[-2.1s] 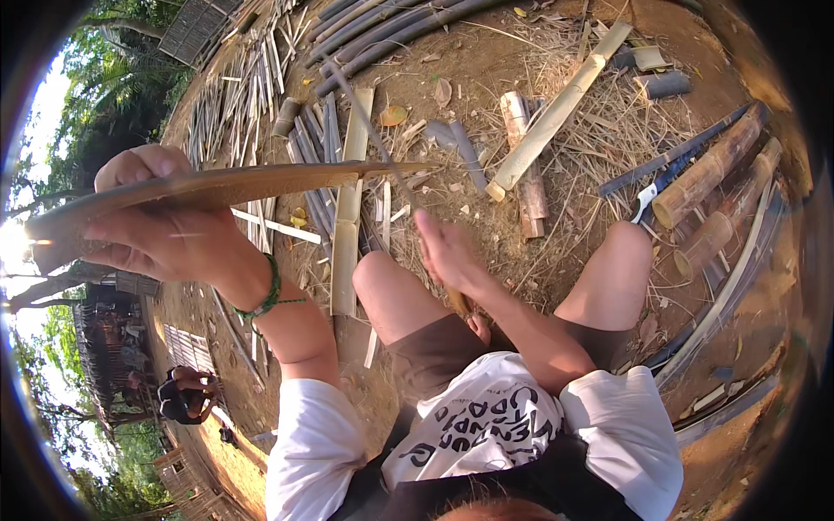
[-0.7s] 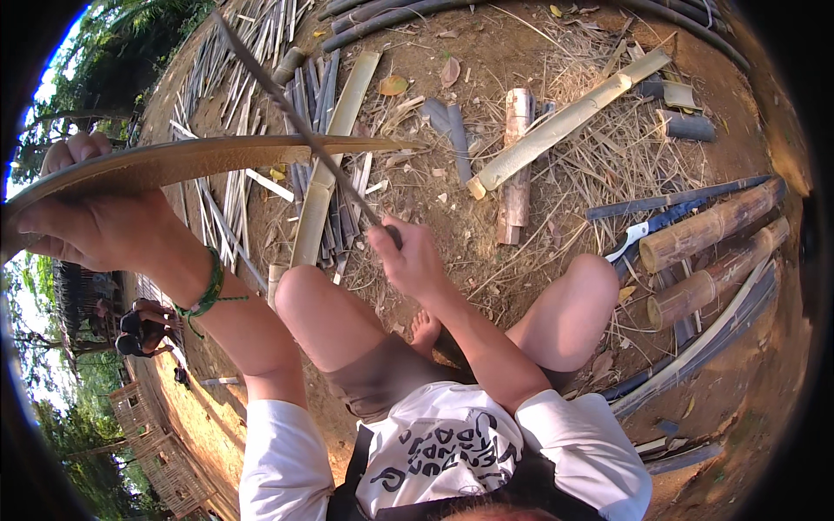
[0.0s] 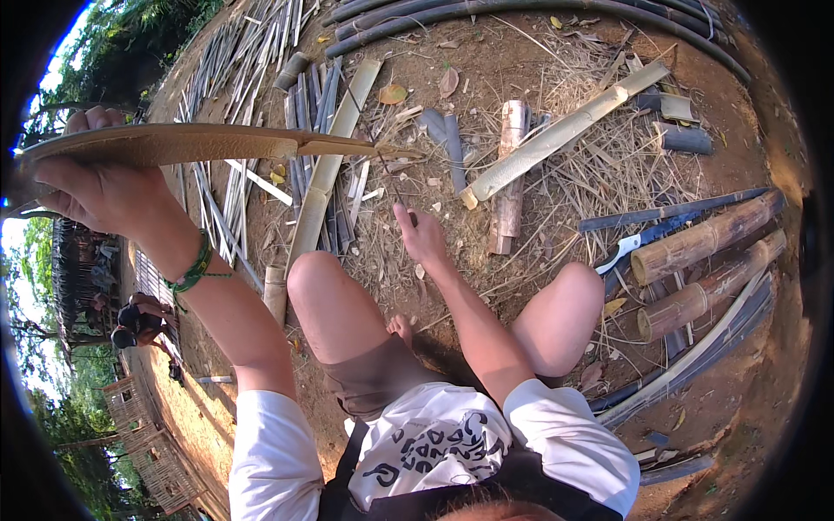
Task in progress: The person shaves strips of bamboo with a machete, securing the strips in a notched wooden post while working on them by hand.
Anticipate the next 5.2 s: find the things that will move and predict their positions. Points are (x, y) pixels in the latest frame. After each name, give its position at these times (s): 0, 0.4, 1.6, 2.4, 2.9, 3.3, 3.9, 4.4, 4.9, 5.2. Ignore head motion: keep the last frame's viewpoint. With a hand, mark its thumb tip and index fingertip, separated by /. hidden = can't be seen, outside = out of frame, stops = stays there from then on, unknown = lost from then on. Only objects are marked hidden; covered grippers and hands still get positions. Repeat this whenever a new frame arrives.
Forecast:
machete with wooden handle: (383, 163) (437, 194) (459, 196) (409, 183) (308, 215) (365, 195) (286, 261) (324, 214) (429, 187) (355, 195)
split bamboo strip with dark outer skin: (228, 142) (224, 127) (188, 194) (129, 264) (197, 289) (204, 293) (226, 281) (229, 273) (192, 260) (196, 284)
left hand: (43, 174)/(47, 149) (51, 143)/(49, 141) (79, 127)/(78, 118) (132, 261)/(103, 233) (201, 360)/(152, 333) (211, 352)/(172, 333) (223, 365)/(190, 351) (228, 369)/(195, 356) (175, 337)/(151, 323) (140, 389)/(114, 357)
right hand: (402, 205)/(411, 234) (436, 212)/(435, 237) (462, 223)/(474, 234) (423, 223)/(425, 251) (344, 275)/(373, 278) (391, 228)/(413, 252) (354, 293)/(380, 293) (369, 260)/(401, 275) (447, 215)/(459, 247) (387, 263)/(401, 285)

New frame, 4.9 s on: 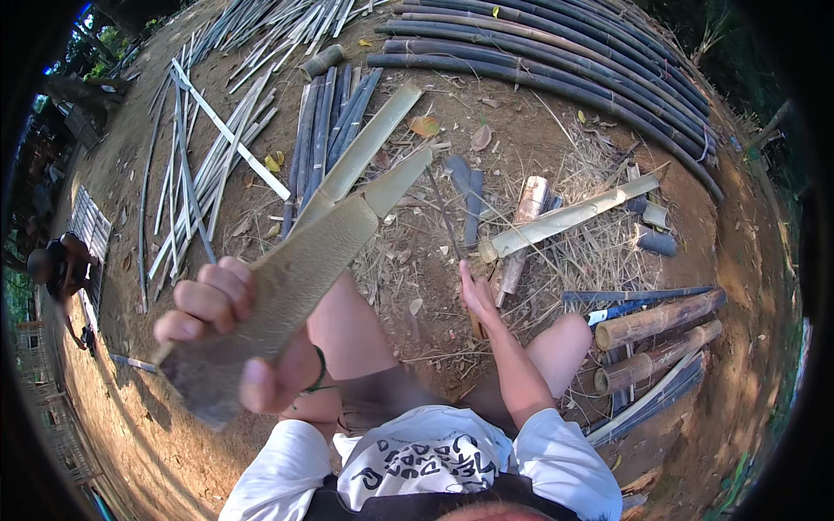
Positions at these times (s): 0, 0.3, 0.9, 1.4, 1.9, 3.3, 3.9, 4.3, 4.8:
machete with wooden handle: (451, 234) (415, 227) (396, 263) (394, 239) (387, 256) (421, 244) (386, 234) (422, 240) (450, 248)
split bamboo strip with dark outer skin: (319, 254) (313, 292) (348, 311) (337, 305) (338, 298) (329, 274) (335, 285) (340, 274) (307, 271)
left hand: (260, 370)/(190, 334) (197, 468)/(115, 394) outside/(177, 484) (230, 517)/(164, 481) (226, 492)/(163, 455) (174, 432)/(127, 388) (209, 470)/(147, 428) (196, 476)/(142, 423) (161, 423)/(107, 360)
right hand: (464, 265)/(464, 295) (440, 301)/(438, 324) (428, 301)/(435, 327) (425, 297)/(434, 317) (430, 313)/(439, 326) (428, 279)/(434, 302) (425, 272)/(434, 290) (433, 261)/(438, 289) (447, 274)/(447, 300)

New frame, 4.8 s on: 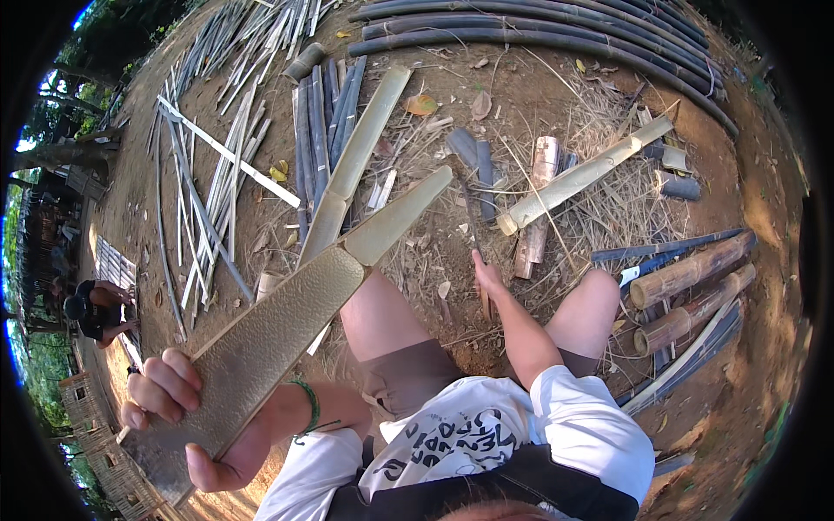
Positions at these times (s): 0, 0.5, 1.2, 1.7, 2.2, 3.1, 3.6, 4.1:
machete with wooden handle: (470, 224) (468, 244) (423, 168) (475, 193) (507, 240) (500, 193) (468, 276) (483, 298)
split bamboo strip with dark outer skin: (306, 297) (234, 202) (277, 102) (342, 97) hidden hidden (504, 34) (489, 34)
left hand: (197, 460)/(142, 416) (47, 330)/(86, 198) unknown
right hand: (472, 252)/(476, 277) (465, 275)/(466, 298) (446, 249)/(443, 281) (494, 244)/(481, 285) (515, 238)/(500, 269) (506, 219)/(480, 242) (466, 245)/(466, 271) (466, 274)/(475, 286)

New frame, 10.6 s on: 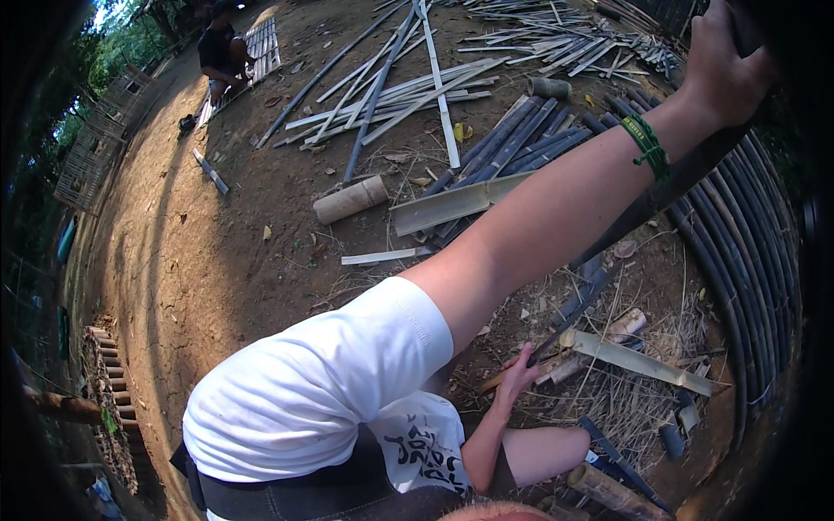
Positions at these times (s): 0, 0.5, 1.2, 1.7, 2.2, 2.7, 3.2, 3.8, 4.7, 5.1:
machete with wooden handle: (560, 328) (585, 324) (642, 231) (628, 227) (592, 271) (584, 282) (565, 297) (557, 304) (552, 290) (543, 304)
split bamboo strip with dark outer skin: (665, 193) (670, 184) (673, 149) (658, 156) (643, 182) (656, 207) (629, 183) (637, 141) (632, 152) (630, 133)
right hand: (531, 345)/(517, 359) (559, 340)/(542, 350) (588, 285)/(558, 298) (576, 290)/(542, 307) (563, 294)/(532, 312) (559, 301)/(531, 319) (553, 302)/(531, 319) (539, 305)/(516, 321) (539, 296)/(514, 309) (533, 313)/(506, 325)

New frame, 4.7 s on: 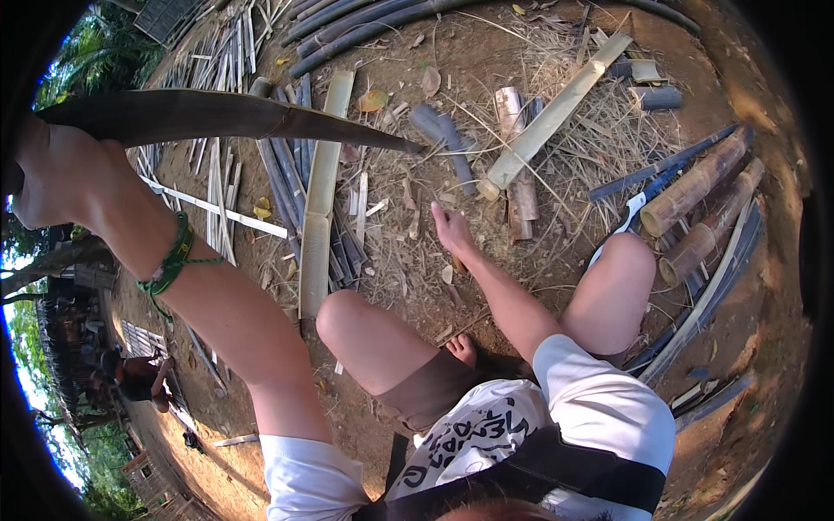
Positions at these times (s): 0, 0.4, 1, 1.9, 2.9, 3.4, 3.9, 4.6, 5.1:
machete with wooden handle: (430, 189) (448, 198) (465, 254) (490, 273) stops
split bamboo strip with dark outer skin: (228, 115) (230, 98) (235, 88) (187, 25) (712, 412) (688, 395) (672, 381) (696, 378) (696, 378)
split bamboo strip with pale inner face: (556, 113) (556, 113) (556, 113) (556, 113) (556, 113) (556, 113) (556, 113) (556, 113) (436, 53)
right hand: (433, 204)/(440, 231) (454, 210)/(457, 242) (468, 291)/(486, 288) (424, 244)/(428, 245) (662, 386)/(668, 393) (630, 394)/(637, 411) (610, 378)/(624, 392) (625, 371)/(639, 387) (701, 239)/(709, 216)

